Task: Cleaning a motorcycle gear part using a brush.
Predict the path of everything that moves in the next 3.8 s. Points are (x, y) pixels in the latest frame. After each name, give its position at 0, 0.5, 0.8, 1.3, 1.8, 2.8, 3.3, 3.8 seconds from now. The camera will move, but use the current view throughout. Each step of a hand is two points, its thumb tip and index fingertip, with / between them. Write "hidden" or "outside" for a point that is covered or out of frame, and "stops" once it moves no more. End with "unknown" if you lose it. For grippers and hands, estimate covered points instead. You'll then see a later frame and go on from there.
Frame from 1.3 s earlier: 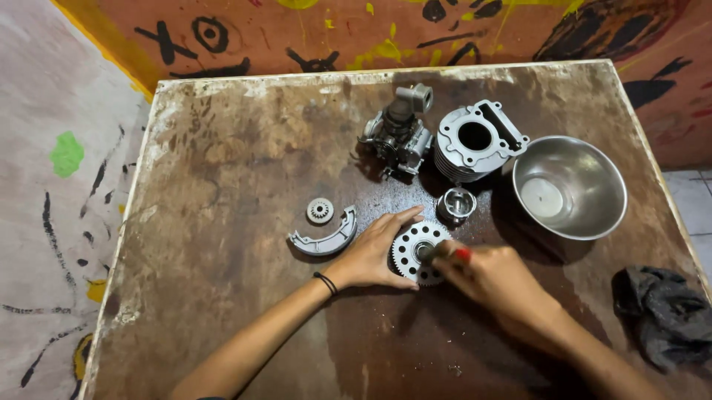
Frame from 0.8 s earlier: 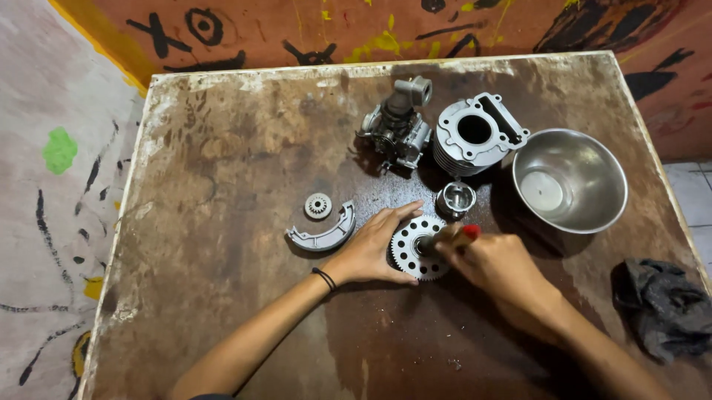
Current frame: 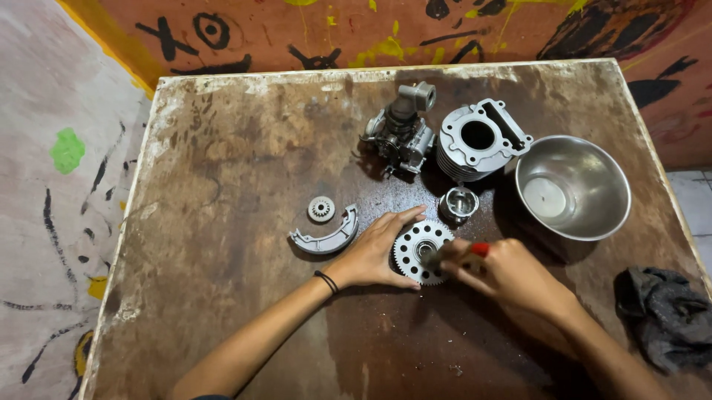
wooden brush with red-tipped handle: (454, 254) (464, 245) (454, 258) (463, 239) (458, 248) (454, 257) (461, 243) (483, 230)
left hand: (417, 292)/(423, 206) (417, 292)/(422, 206) (416, 292)/(423, 206) (417, 291)/(423, 207) (416, 291)/(420, 206) (417, 291)/(421, 207) (418, 292)/(423, 208) (415, 289)/(427, 228)
right hand: (452, 270)/(447, 257) (453, 259)/(450, 249) (451, 272)/(448, 260) (458, 249)/(459, 238) (449, 264)/(446, 251) (448, 275)/(441, 260) (454, 255)/(453, 239) (471, 245)/(470, 228)

